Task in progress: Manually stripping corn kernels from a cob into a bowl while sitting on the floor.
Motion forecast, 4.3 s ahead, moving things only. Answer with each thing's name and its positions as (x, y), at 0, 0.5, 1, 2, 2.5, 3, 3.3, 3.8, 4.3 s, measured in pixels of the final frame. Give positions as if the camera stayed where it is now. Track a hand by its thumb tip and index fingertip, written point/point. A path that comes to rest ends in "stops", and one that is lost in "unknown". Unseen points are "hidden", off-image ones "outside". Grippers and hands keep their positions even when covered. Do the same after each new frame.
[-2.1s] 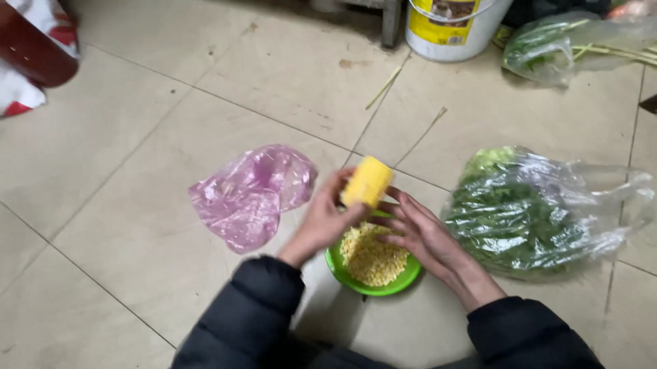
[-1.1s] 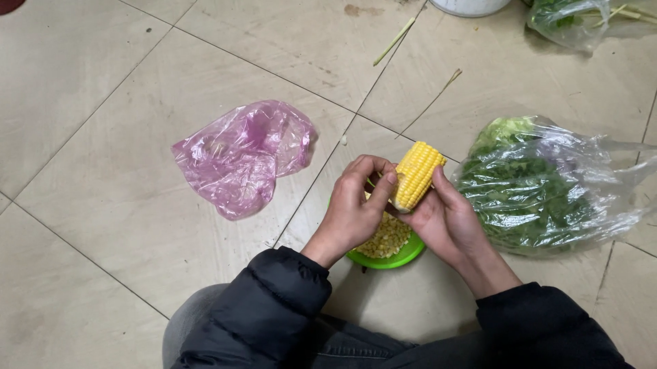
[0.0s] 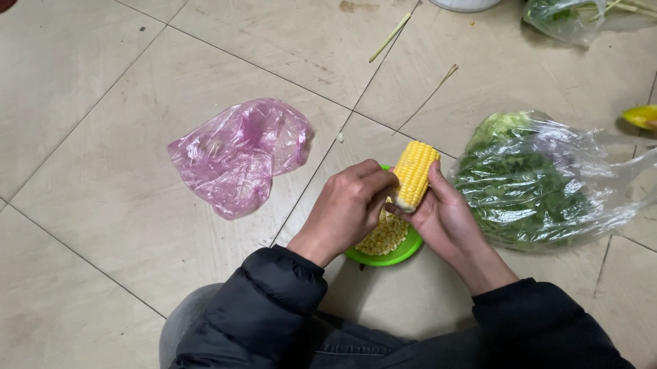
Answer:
yellow corn cob piece: (414, 175) (445, 163) (435, 179) (432, 180) (431, 179) (428, 183) stops
pink plastic bag: (240, 155) (240, 155) (240, 155) (240, 155) (252, 144) (277, 143) (268, 162) (238, 172) (240, 178)
left hand: (386, 187)/(396, 184) (361, 172)/(381, 169) (236, 123)/(238, 120) (308, 137)/(311, 129) (251, 164)/(251, 161) (233, 132)/(244, 94) (240, 157)/(244, 153) (214, 174)/(214, 169) (196, 161)/(192, 165)
right hand: (437, 162)/(410, 157) (478, 152)/(439, 149) (451, 154)/(427, 165) (441, 158)/(422, 169) (442, 154)/(422, 168) (422, 166)/(418, 172) (421, 167)/(418, 173) (415, 169)/(412, 175) (420, 165)/(416, 171)

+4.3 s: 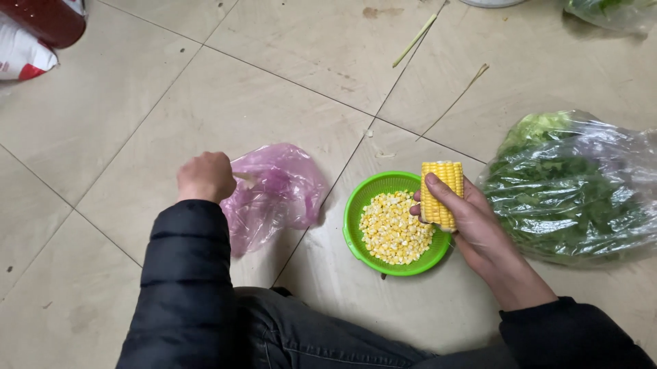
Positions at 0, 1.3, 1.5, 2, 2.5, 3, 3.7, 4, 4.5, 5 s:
yellow corn cob piece: (441, 195) (426, 186) (432, 188) (434, 188) (423, 194) (417, 197) (422, 199) (433, 196) (420, 200) (417, 201)
pale green husk scrap: (244, 179) (355, 120) stops
left hand: (221, 176)/(218, 179) (387, 188)/(395, 182) (363, 165)/(384, 161) (362, 164)/(381, 164) (403, 202)/(398, 195) (392, 202)/(393, 201) (393, 196)/(397, 192) (387, 208)/(395, 209) (398, 199)/(398, 199) (395, 193)/(398, 192)
right hand: (431, 176)/(430, 181) (415, 215)/(430, 165) (406, 213)/(434, 171) (402, 211)/(430, 173) (411, 218)/(417, 173) (411, 218)/(413, 176) (400, 223)/(418, 181) (421, 220)/(434, 178) (412, 223)/(417, 181) (403, 221)/(417, 182)

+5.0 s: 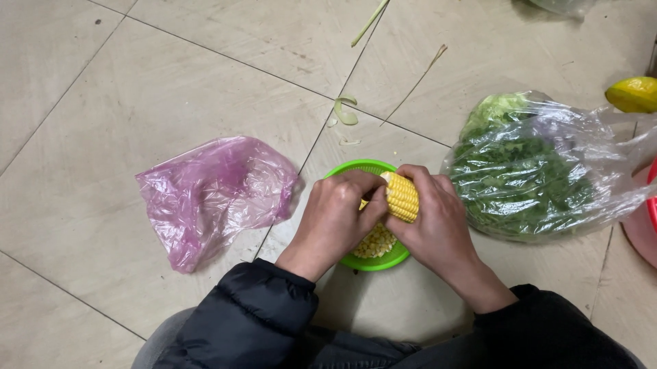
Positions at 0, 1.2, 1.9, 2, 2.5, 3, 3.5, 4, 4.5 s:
yellow corn cob piece: (401, 197) (399, 190) (413, 186) (408, 191) (398, 196) (413, 183) (399, 199) (404, 191) (396, 194)
left hand: (382, 192)/(383, 190) (378, 198)/(375, 197) (372, 210)/(377, 204) (372, 219)/(375, 208) (377, 199)/(377, 201) (374, 203)/(380, 198) (381, 203)/(381, 200) (381, 196)/(379, 194) (384, 197)/(376, 196)
right hand: (383, 216)/(397, 174) (393, 211)/(391, 168) (402, 206)/(413, 160) (399, 213)/(405, 166) (394, 212)/(390, 171) (400, 207)/(413, 158) (390, 220)/(387, 175) (388, 215)/(399, 170) (393, 213)/(387, 171)

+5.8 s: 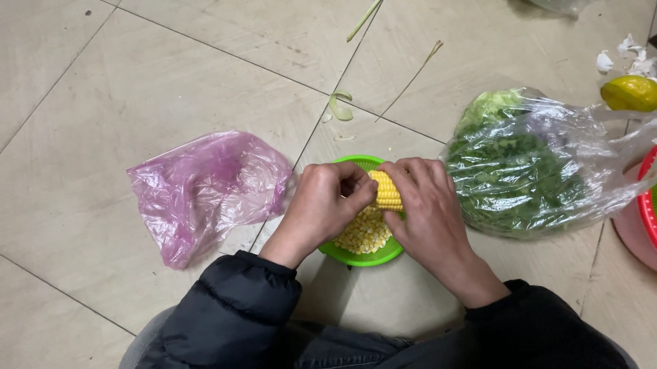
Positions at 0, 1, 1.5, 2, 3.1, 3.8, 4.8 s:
yellow corn cob piece: (386, 191) (392, 186) (385, 190) (400, 180) (399, 187) (392, 196) (393, 199)
left hand: (370, 191)/(365, 194) (378, 192)/(369, 189) (372, 189)/(369, 197) (367, 198)/(370, 193) (362, 198)/(358, 198) (376, 197)/(380, 199) (374, 213)/(375, 202)
right hand: (393, 208)/(380, 169) (396, 202)/(385, 163) (389, 212)/(376, 167) (398, 201)/(401, 156) (387, 209)/(393, 163) (389, 221)/(376, 173) (384, 225)/(376, 179)

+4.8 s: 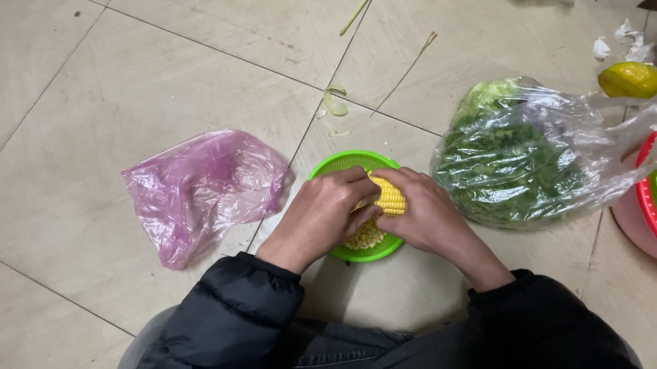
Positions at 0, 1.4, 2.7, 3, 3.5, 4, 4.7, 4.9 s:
yellow corn cob piece: (388, 195) (389, 198) (386, 192) (396, 175) (386, 188) (391, 182) (388, 191) (388, 190)
left hand: (369, 210)/(370, 199) (372, 203)/(369, 207) (376, 193)/(368, 194) (370, 210)/(366, 201) (376, 187)/(368, 187) (366, 188)/(359, 187) (371, 182)/(372, 180) (366, 180)/(370, 184)
right hand: (380, 222)/(371, 175) (377, 224)/(372, 176) (374, 216)/(378, 169) (395, 203)/(400, 154) (378, 211)/(374, 165) (387, 207)/(390, 161) (369, 213)/(376, 168) (367, 212)/(378, 169)

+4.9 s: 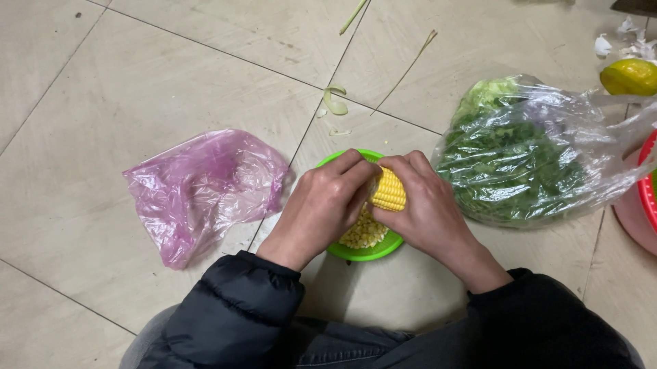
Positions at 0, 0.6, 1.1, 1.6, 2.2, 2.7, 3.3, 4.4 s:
left hand: (366, 179)/(370, 183) (373, 201)/(359, 201) (376, 190)/(370, 181) (368, 182)/(369, 185) (372, 188)/(366, 187) (374, 195)/(370, 175) (366, 189)/(373, 187) (374, 196)/(364, 202)
right hand: (367, 210)/(378, 167) (392, 200)/(395, 157) (377, 213)/(373, 166) (374, 219)/(375, 173) (371, 225)/(374, 178) (380, 205)/(381, 161) (375, 222)/(376, 170) (380, 222)/(371, 173)

